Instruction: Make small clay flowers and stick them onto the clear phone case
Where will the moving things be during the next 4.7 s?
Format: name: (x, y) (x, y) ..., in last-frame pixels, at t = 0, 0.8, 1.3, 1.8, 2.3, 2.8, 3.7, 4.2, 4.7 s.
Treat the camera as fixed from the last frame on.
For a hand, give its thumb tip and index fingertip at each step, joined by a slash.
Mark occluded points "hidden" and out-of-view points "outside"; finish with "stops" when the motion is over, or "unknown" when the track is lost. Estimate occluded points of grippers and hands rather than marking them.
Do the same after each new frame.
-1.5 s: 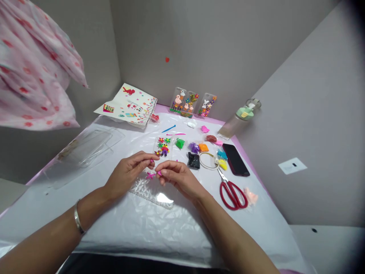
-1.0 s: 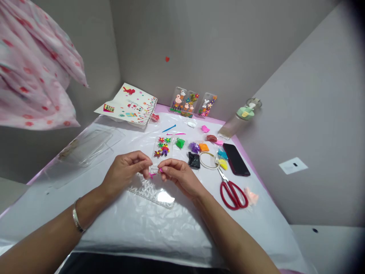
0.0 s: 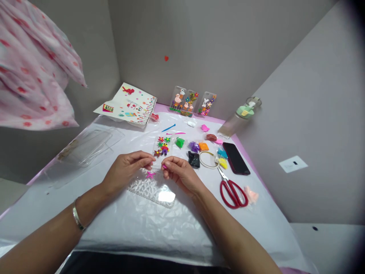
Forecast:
pink clay piece: (164, 167) (160, 165) (157, 164) (158, 168) (155, 169) (159, 170) (153, 162) (153, 163) (159, 167)
left hand: (154, 159)/(154, 162) (154, 160)/(151, 170) (155, 164)/(157, 166) (157, 169)/(161, 170) (156, 171)/(157, 173) (157, 169)/(155, 173) (156, 165)/(162, 159) (156, 164)/(156, 162) (157, 167)/(159, 166)
right hand: (164, 163)/(164, 165) (162, 165)/(163, 171) (163, 162)/(160, 165) (160, 166)/(157, 163) (156, 171)/(153, 164) (155, 172)/(160, 170) (162, 166)/(162, 166) stops

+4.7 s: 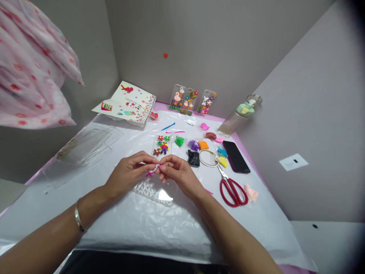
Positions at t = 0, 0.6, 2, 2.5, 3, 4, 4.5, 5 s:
left hand: (156, 166)/(159, 165) (154, 160)/(153, 163) (152, 156)/(155, 154) (152, 157)/(152, 156) (146, 152)/(139, 170) (151, 156)/(151, 153) (146, 151)/(144, 163) (150, 158)/(142, 165)

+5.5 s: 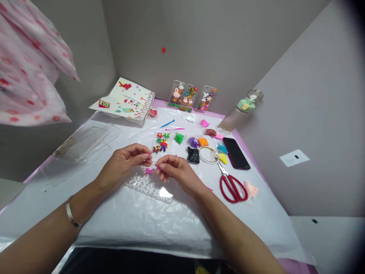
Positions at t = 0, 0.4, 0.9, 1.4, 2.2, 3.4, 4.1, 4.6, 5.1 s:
left hand: (150, 154)/(150, 153) (150, 155)/(150, 156) (151, 162)/(151, 164) (152, 166)/(155, 168) (149, 163)/(155, 165) (145, 151)/(148, 152) (150, 153)/(151, 160) (154, 128)/(154, 128) (136, 127)/(137, 129)
right hand: (159, 165)/(156, 166) (158, 165)/(157, 167) (158, 164)/(157, 166) (159, 164)/(157, 166) (159, 164)/(157, 166) (170, 149)/(165, 160) (171, 155)/(166, 160) (226, 166)/(219, 163) (233, 181)/(227, 178)

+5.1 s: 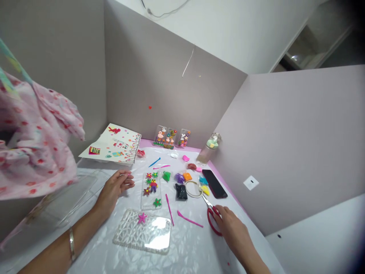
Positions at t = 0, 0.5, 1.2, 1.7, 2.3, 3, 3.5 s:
pink sculpting tool with curved tip: (189, 220) (189, 220) (187, 236) (189, 229) (184, 220) (161, 199) (156, 208)
left hand: (132, 174)/(131, 174) (132, 173)/(130, 181) (136, 183)/(138, 187) (133, 211)/(131, 209) (134, 212)/(134, 207) (134, 211)/(133, 210) (135, 212)/(133, 210)
right hand: (217, 213)/(212, 210) (217, 218)/(211, 216) (194, 226)/(192, 231) (199, 232)/(196, 237) (196, 223)/(192, 227) (156, 207)/(156, 208) (149, 211)/(147, 217)

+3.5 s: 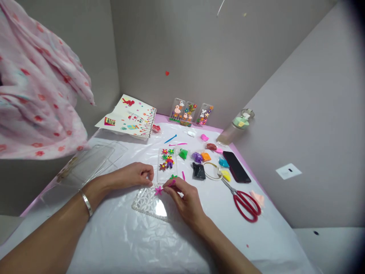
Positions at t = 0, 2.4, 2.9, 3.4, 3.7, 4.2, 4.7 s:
pink sculpting tool with curved tip: (173, 184) (221, 199) stops
bag of peach clay: (258, 199) (258, 199) (258, 199) (258, 199) (260, 199) (254, 177) (181, 157)
left hand: (152, 185)/(150, 183) (155, 173)/(149, 182) (155, 172)/(149, 181) (154, 171)/(150, 180) (155, 167)/(153, 174) (164, 162)/(164, 167) (173, 177)/(172, 174)

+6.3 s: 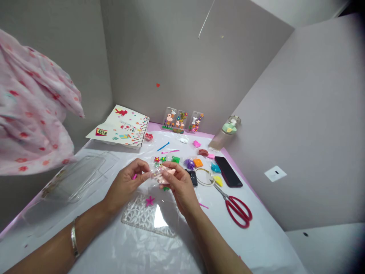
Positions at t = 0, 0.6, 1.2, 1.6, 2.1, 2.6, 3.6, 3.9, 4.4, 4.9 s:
left hand: (152, 172)/(148, 174) (153, 174)/(158, 173) (156, 180)/(158, 175) (156, 180)/(159, 174) (155, 180)/(158, 179) (155, 180)/(155, 184) (148, 167)/(144, 170) (143, 163)/(141, 166) (145, 164)/(150, 160) (148, 166)/(146, 168)
right hand: (163, 171)/(163, 165) (163, 170)/(163, 166) (161, 171)/(162, 168) (160, 172)/(161, 169) (161, 171)/(162, 169) (160, 173)/(161, 170) (171, 168)/(171, 166) stops

